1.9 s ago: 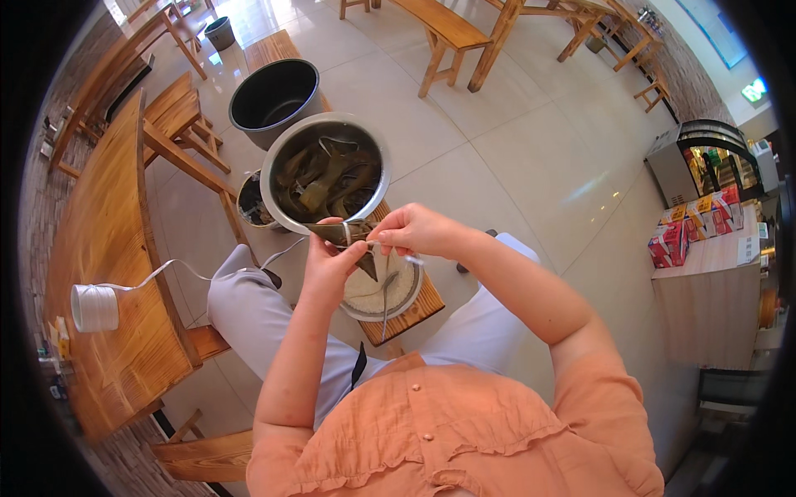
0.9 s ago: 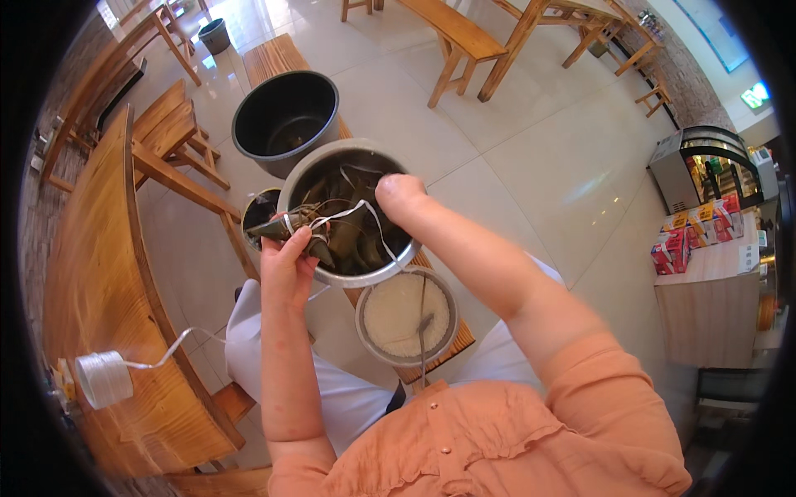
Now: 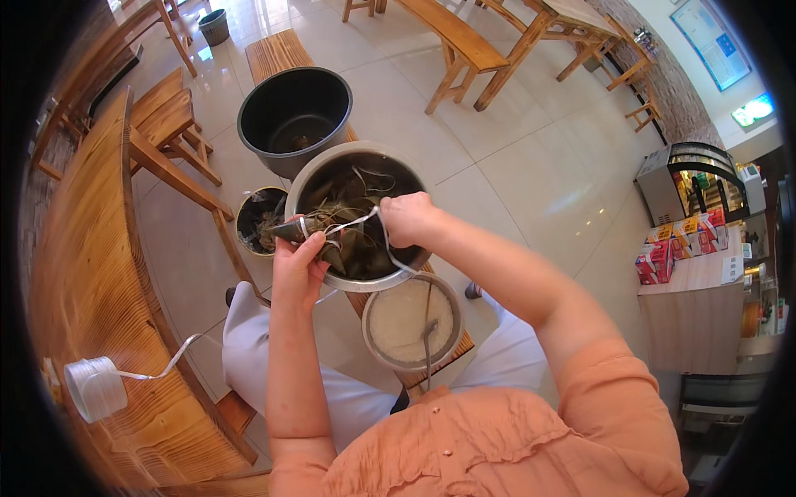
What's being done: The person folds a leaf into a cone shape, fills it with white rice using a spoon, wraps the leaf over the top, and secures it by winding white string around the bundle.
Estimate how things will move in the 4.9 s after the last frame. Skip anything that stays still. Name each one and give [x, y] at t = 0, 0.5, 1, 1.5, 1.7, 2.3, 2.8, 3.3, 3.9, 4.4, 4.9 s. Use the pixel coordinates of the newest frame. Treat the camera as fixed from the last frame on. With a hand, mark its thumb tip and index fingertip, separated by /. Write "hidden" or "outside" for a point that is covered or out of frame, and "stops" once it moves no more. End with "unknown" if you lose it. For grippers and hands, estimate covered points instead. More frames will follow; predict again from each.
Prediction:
leaf-wrapped rice dumpling: [310, 230] [304, 229] [296, 228] [306, 226] [307, 227] [351, 244] [391, 255] [408, 261] [416, 264] [418, 265] [427, 263]
black-handled scissors: hidden [433, 229] [412, 266] [384, 247] [395, 247] hidden hidden hidden hidden hidden hidden
long white string: [205, 333] [222, 339] [219, 339] [219, 340] [234, 333] stops
left hand: [318, 235]/[303, 216] [315, 232]/[300, 215] [307, 228]/[290, 214] [323, 228]/[300, 214] [322, 228]/[302, 214] [361, 250]/[345, 227] [398, 269]/[377, 239] [415, 274]/[394, 243] [428, 276]/[405, 249] [425, 274]/[408, 251] [435, 273]/[420, 253]
right hand: [393, 234]/[399, 224] [417, 237]/[434, 241] [410, 265]/[407, 283] [373, 232]/[381, 269] [373, 235]/[386, 260] [392, 250]/[390, 245] [429, 265]/[427, 260] [440, 268]/[446, 263] [452, 279]/[453, 274] [453, 280]/[456, 279] [457, 274]/[460, 273]

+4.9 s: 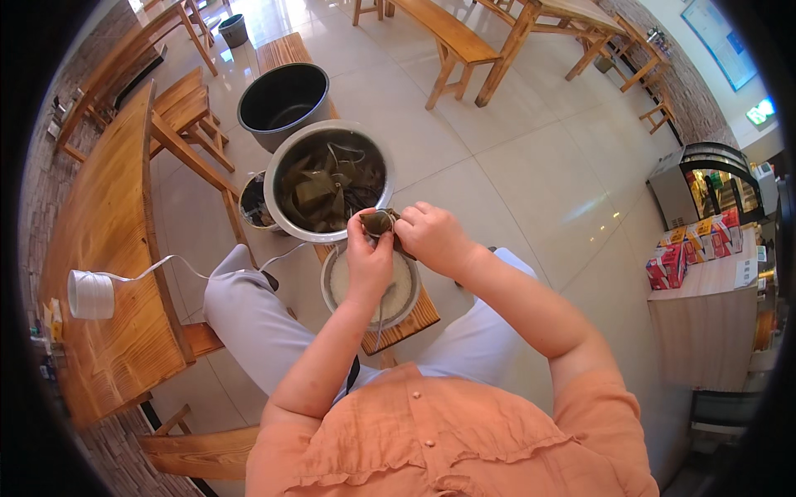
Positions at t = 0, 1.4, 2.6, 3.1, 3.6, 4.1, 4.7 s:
leaf-wrapped rice dumpling: [378, 222] [373, 214] [364, 208] [355, 213] [365, 215] [357, 213] [355, 215]
left hand: [387, 233]/[374, 214] [382, 226]/[372, 205] [374, 217]/[360, 198] [367, 221]/[353, 203] [369, 224]/[359, 204] [337, 212]/[346, 197] [343, 218]/[348, 201]
right hand: [407, 234]/[408, 233] [402, 228]/[405, 226] [387, 222]/[388, 221] [391, 223]/[389, 218] [393, 229]/[395, 226] [384, 243]/[395, 220] [381, 233]/[381, 227]

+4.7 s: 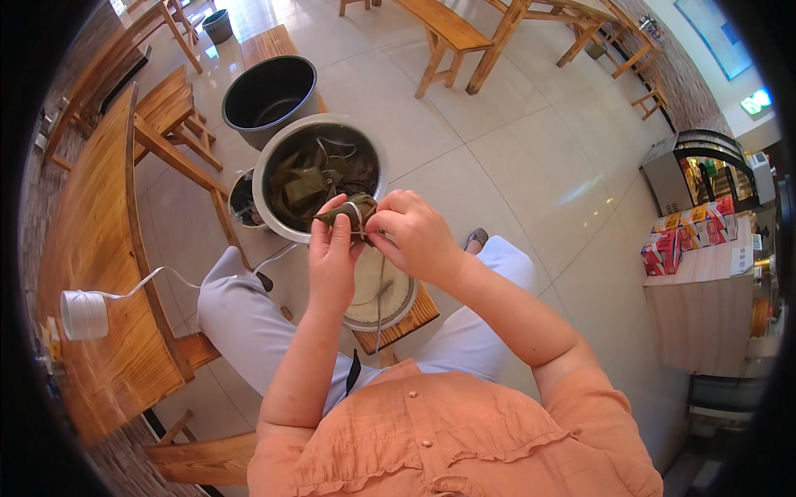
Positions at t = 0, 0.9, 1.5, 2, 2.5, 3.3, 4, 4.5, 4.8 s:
leaf-wrapped rice dumpling: [351, 214] [343, 216] [341, 192] [281, 71] [278, 125] hidden hidden hidden hidden
green bamboo leaf: [305, 188] [305, 188] [305, 188] [305, 188] [305, 188] [302, 196] [300, 216] [317, 209] [317, 209]
left hand: [338, 217]/[342, 199] [307, 214]/[332, 199] [285, 201]/[306, 179] [291, 194]/[277, 174] [288, 202]/[287, 184] [253, 189]/[253, 178] [299, 199]/[288, 183] [309, 203]/[291, 176] [303, 195]/[294, 174]
right hand: [378, 232]/[379, 225] [370, 249]/[377, 207] [343, 221]/[344, 165] [276, 84]/[289, 76] [270, 132]/[283, 122] [322, 199]/[311, 183] [334, 245]/[326, 235] [359, 165]/[358, 167] [356, 142]/[356, 144]

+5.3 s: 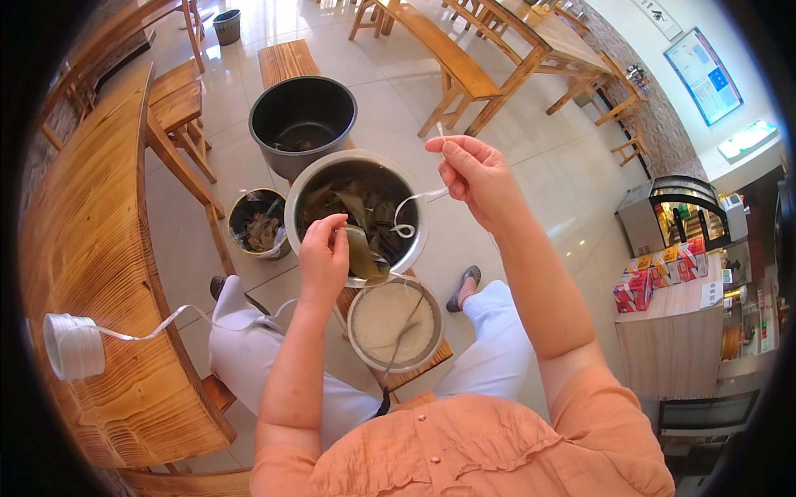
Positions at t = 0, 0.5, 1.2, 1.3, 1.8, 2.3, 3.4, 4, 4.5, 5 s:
long white string: [236, 328] [245, 329] [337, 318] [331, 315] [314, 301] [289, 302] [285, 301] [278, 309] stops
short piece of white string: hidden hidden hidden hidden hidden hidden hidden [321, 225] [350, 198] [395, 176]
left hand: [343, 230]/[344, 219] [412, 272]/[414, 260] [409, 290]/[415, 301] [412, 295]/[417, 305] [410, 327]/[404, 324] [391, 290]/[400, 289] [393, 293]/[392, 289] [395, 293]/[393, 290] [400, 295]/[399, 292] [407, 296]/[405, 293]
right hand: [446, 146]/[429, 152] [438, 240]/[425, 240] [522, 197]/[517, 193] [522, 197]/[518, 193] [512, 217]/[505, 216] [398, 261]/[394, 256] [379, 196]/[374, 183] [347, 211]/[342, 208] [366, 181]/[362, 177] [418, 164]/[410, 171]

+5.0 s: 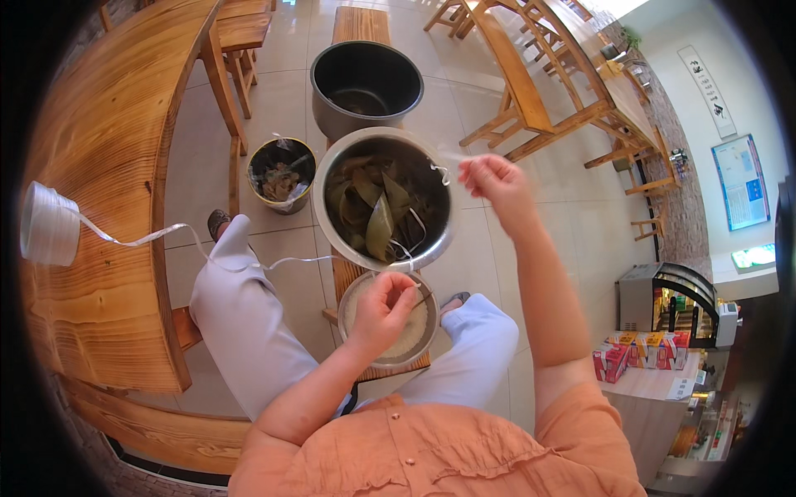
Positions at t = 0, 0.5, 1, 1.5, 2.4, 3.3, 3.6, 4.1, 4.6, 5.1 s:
long white string: [276, 262] [299, 269] [318, 289] [278, 292] [331, 305] [332, 301] [326, 296] [329, 299] [324, 292] [321, 291]
short piece of white string: [443, 170] [438, 280] [445, 315] [475, 296] [456, 323] [467, 306] [480, 298] [455, 306] [440, 308] [432, 320]
left hand: [412, 293]/[411, 290] [416, 280]/[414, 278] [426, 304]/[423, 302] [410, 178]/[409, 177] [464, 289]/[455, 300] [460, 302]/[453, 302] [458, 303]/[451, 302] [443, 302]/[441, 307] [436, 306]/[434, 304] [432, 306]/[431, 303]
right hand: [470, 167]/[459, 171] [450, 290]/[452, 283] [465, 306]/[455, 295] [499, 285]/[491, 283] [476, 312]/[481, 300] [486, 304]/[479, 308] [497, 294]/[489, 298] [460, 322]/[464, 320] [448, 315]/[453, 308] [447, 309]/[452, 306]

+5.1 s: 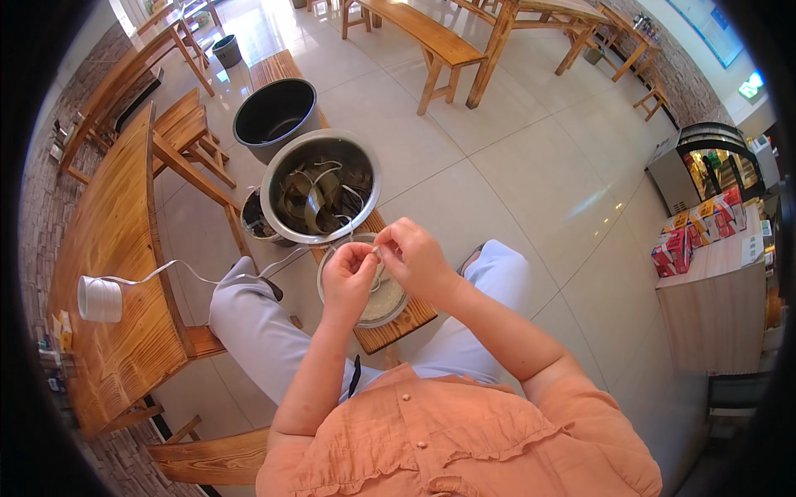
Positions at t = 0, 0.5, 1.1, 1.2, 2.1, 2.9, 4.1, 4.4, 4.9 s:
long white string: [269, 270] [270, 267] [270, 268] [271, 266] [264, 266] [256, 268] [229, 285] [213, 275] [226, 274]
short piece of white string: [377, 265] [376, 269] [386, 252] [387, 250] [384, 251] [304, 208] [269, 211] [272, 207] [293, 222]
left hand: [372, 252]/[372, 250] [371, 252]/[374, 249] [374, 257]/[376, 260] [374, 257]/[375, 260] [374, 260]/[374, 262] [305, 208]/[321, 209] [252, 205]/[261, 191] [248, 198]/[260, 181] [271, 214]/[284, 200]
right hand: [384, 249]/[387, 245] [384, 252]/[386, 250] [402, 238]/[406, 236] [405, 235]/[408, 230] [404, 240]/[407, 238] [333, 155]/[330, 155] [322, 168]/[322, 168] [306, 231]/[307, 236] [329, 190]/[321, 195]

